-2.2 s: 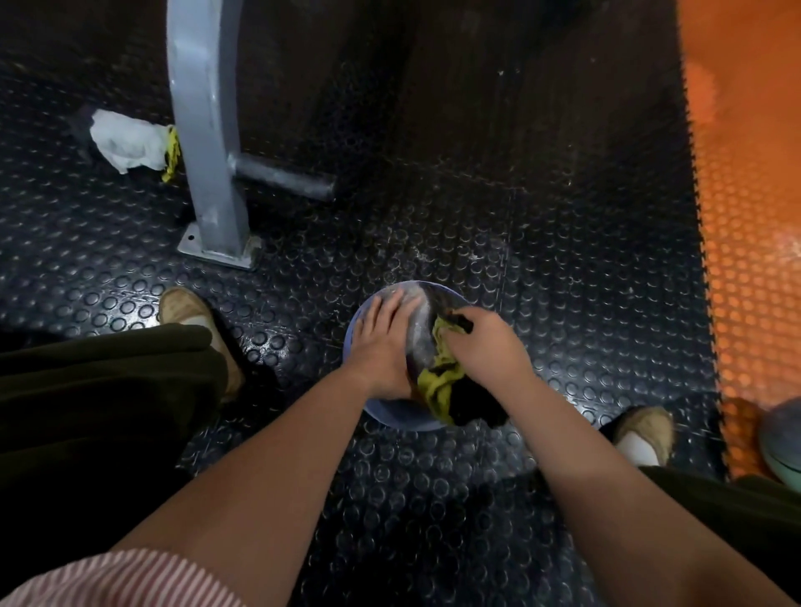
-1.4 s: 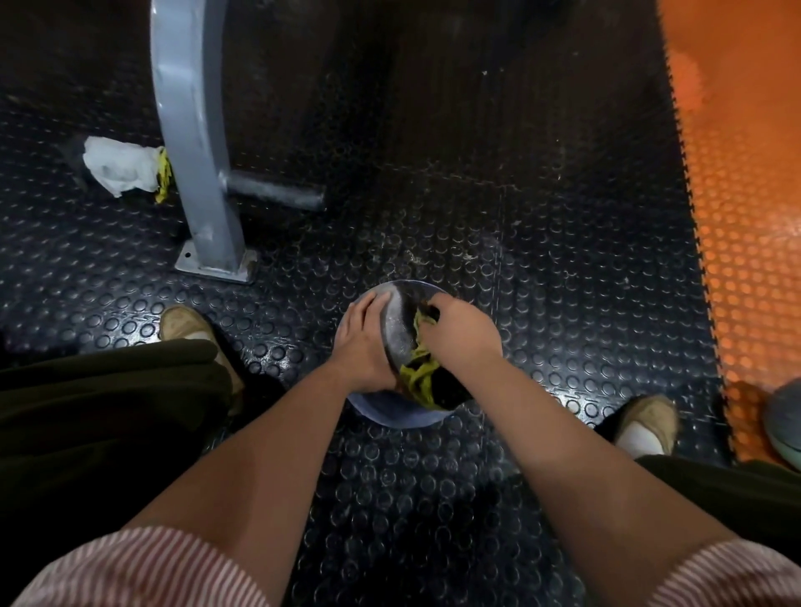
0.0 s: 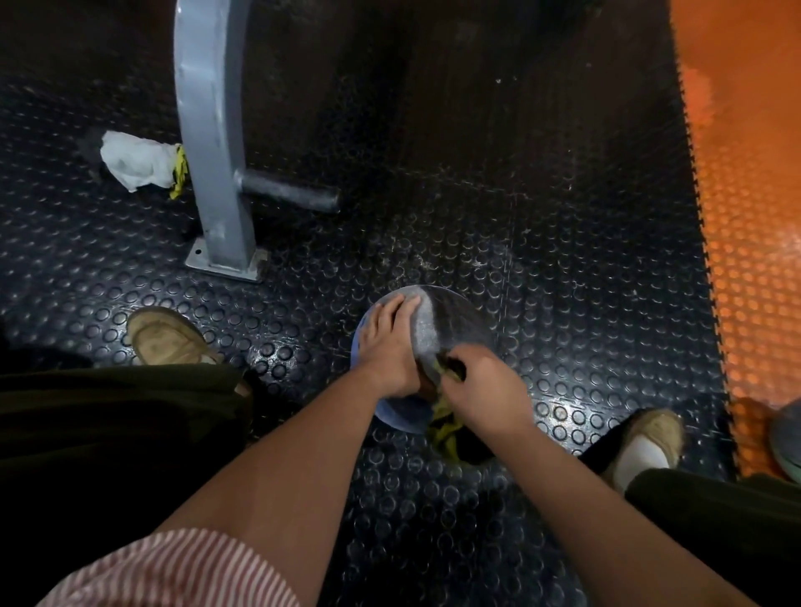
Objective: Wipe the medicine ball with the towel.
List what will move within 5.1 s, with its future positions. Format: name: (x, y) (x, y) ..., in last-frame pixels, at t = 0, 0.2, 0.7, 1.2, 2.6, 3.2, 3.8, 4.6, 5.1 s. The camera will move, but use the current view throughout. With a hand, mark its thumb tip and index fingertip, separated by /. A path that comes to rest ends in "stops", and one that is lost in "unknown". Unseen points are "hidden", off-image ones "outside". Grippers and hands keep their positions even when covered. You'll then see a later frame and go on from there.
blue and gray medicine ball: (423, 358) (425, 358) (421, 360) (423, 358) (419, 359) (423, 367) (429, 378) (430, 389) (431, 390)
black and yellow towel: (458, 419) (451, 386) (445, 391) (443, 428) (489, 427) (466, 387) (475, 382) (469, 388) (471, 394)
left hand: (427, 379)/(413, 291) (431, 377)/(413, 291) (404, 387)/(408, 292) (408, 387)/(412, 292) (417, 408)/(403, 296) (419, 420)/(409, 309) (432, 432)/(425, 329) (435, 430)/(410, 317) (436, 433)/(414, 318)
right hand: (448, 364)/(446, 352) (449, 337)/(446, 321) (440, 343)/(439, 325) (441, 402)/(433, 382) (494, 377)/(488, 366) (476, 339)/(468, 329) (475, 330)/(468, 330) (451, 342)/(445, 338) (460, 348)/(453, 344)

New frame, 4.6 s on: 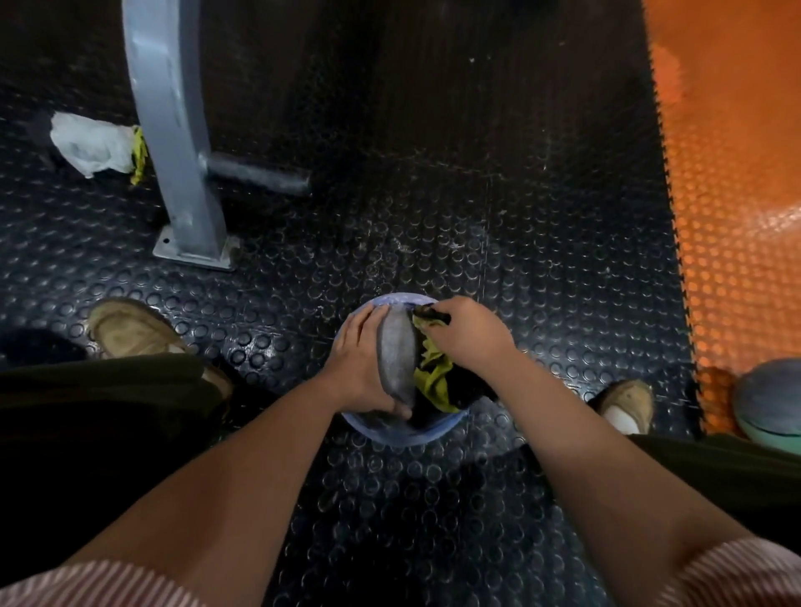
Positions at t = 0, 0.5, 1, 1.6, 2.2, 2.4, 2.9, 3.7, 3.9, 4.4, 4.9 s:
black and yellow towel: (446, 367) (447, 372) (443, 369) (452, 383) (455, 388) (438, 362) (443, 369) (429, 373) (450, 406) (442, 362) (431, 353)
left hand: (413, 409)/(385, 299) (414, 412)/(389, 300) (417, 408)/(387, 299) (421, 411)/(392, 301) (411, 417)/(397, 306) (418, 430)/(397, 313) (437, 424)/(405, 311) (418, 404)/(383, 300) (416, 405)/(390, 304) (425, 409)/(394, 301) (427, 409)/(391, 303)
right hand: (426, 322)/(421, 318) (435, 327)/(428, 324) (430, 317)/(417, 309) (434, 334)/(423, 322) (436, 338)/(424, 325) (424, 311)/(419, 312) (433, 315)/(425, 317) (424, 325)/(411, 318) (434, 356)/(425, 342) (423, 315)/(413, 310) (416, 302)/(403, 302)

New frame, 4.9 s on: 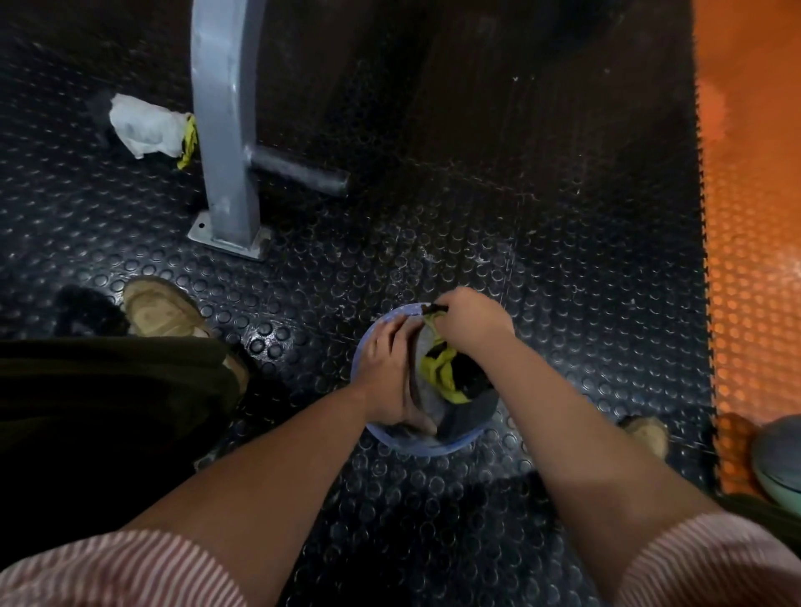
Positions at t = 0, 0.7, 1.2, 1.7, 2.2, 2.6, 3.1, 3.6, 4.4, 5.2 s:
blue and gray medicine ball: (425, 379) (427, 379) (428, 378) (427, 376) (423, 372) (430, 360) (429, 358) (427, 358) stops
black and yellow towel: (451, 365) (452, 364) (451, 402) (450, 406) (453, 371) (451, 398) (443, 391) (441, 356) (444, 369) (438, 411)
left hand: (440, 420)/(416, 311) (445, 421)/(416, 313) (440, 408)/(419, 311) (429, 404)/(422, 309) (431, 419)/(414, 303) (427, 378)/(425, 286) (428, 376)/(417, 285) (430, 375)/(414, 287) (425, 378)/(410, 288) (412, 373)/(418, 287)
right hand: (441, 313)/(428, 311) (448, 311)/(431, 312) (455, 354)/(446, 333) (450, 362)/(440, 336) (451, 317)/(444, 317) (456, 362)/(451, 333) (446, 348)/(436, 325) (446, 305)/(432, 296) (448, 317)/(440, 308) (442, 370)/(443, 343)

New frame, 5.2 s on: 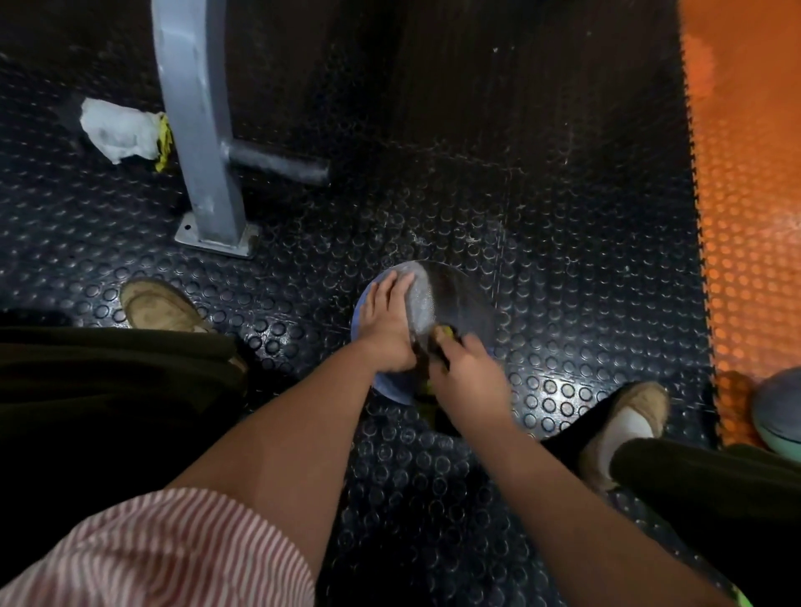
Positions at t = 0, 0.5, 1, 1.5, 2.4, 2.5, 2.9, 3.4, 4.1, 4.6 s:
blue and gray medicine ball: (423, 334) (425, 332) (425, 331) (425, 331) (424, 330) (424, 330) (423, 330) (426, 335) (425, 361) (426, 358)
black and yellow towel: (436, 392) (442, 375) (444, 357) (446, 356) (485, 402) (504, 395) (512, 406) (501, 402) (460, 370) (464, 368)
left hand: (408, 357)/(407, 270) (408, 349)/(406, 267) (408, 350)/(403, 270) (418, 349)/(404, 266) (438, 369)/(408, 264) (437, 372)/(408, 266) (433, 375)/(406, 269) (432, 384)/(411, 274) (431, 398)/(400, 295) (437, 397)/(414, 294)
right hand: (436, 351)/(436, 324) (438, 326)/(441, 305) (444, 299)/(444, 284) (447, 304)/(449, 286) (489, 362)/(487, 341) (503, 350)/(504, 331) (507, 363)/(500, 346) (492, 358)/(494, 339) (455, 320)/(451, 322) (465, 319)/(459, 324)

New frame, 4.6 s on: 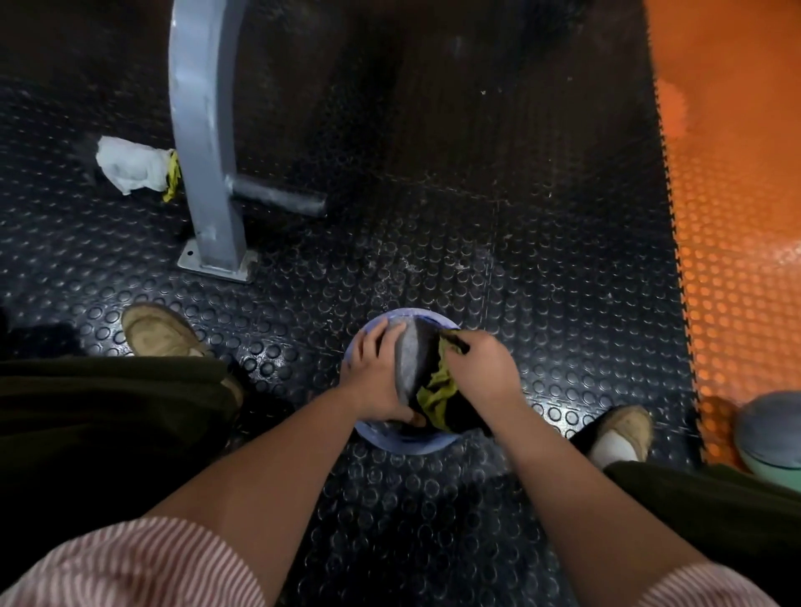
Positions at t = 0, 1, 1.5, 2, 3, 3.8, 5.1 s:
blue and gray medicine ball: (413, 380) (415, 382) (417, 384) (430, 386) (428, 385) (423, 386) (420, 380)
black and yellow towel: (448, 390) (458, 379) (464, 391) (485, 402) (470, 402) (451, 373) (442, 372)
left hand: (423, 419)/(402, 319) (431, 415)/(406, 321) (433, 422)/(408, 318) (459, 420)/(434, 327) (445, 418)/(429, 323) (436, 424)/(418, 325) (439, 408)/(408, 316)
right hand: (449, 343)/(444, 349) (454, 334)/(449, 342) (457, 343)/(450, 345) (471, 353)/(470, 364) (463, 352)/(454, 346) (452, 327)/(444, 328) (442, 324)/(430, 324)

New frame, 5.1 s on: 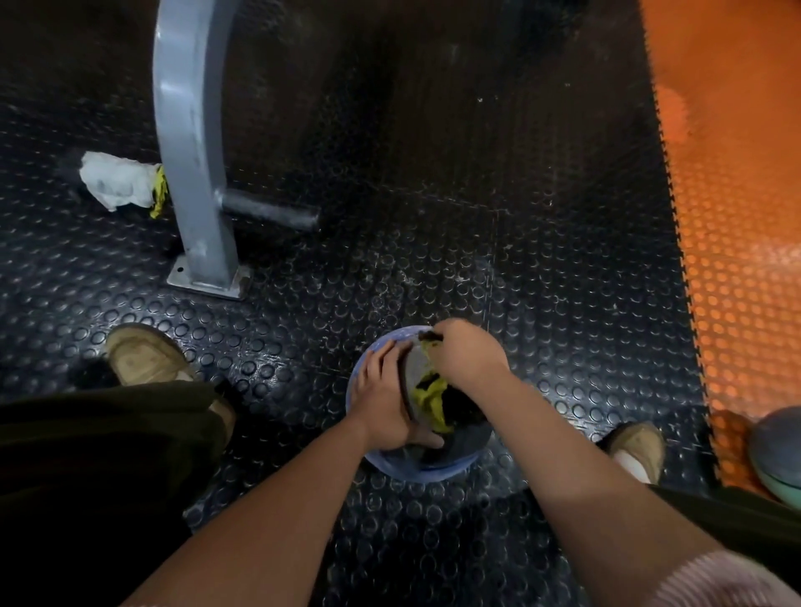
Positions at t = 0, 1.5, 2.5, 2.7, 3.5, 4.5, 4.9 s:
blue and gray medicine ball: (421, 404) (425, 393) (418, 380) stops
black and yellow towel: (443, 395) (458, 425) (427, 389) (436, 430) (426, 384) (435, 449) (429, 381)
left hand: (441, 436)/(407, 336) (437, 392)/(406, 319) (425, 401)/(388, 313) (414, 401)/(392, 315) (432, 408)/(388, 315) (418, 404)/(397, 315) (430, 397)/(395, 317)
right hand: (443, 345)/(430, 344) (446, 368)/(439, 355) (431, 343)/(425, 333) (438, 379)/(431, 359) (424, 328)/(416, 321) (429, 398)/(427, 379) (431, 331)/(427, 328)

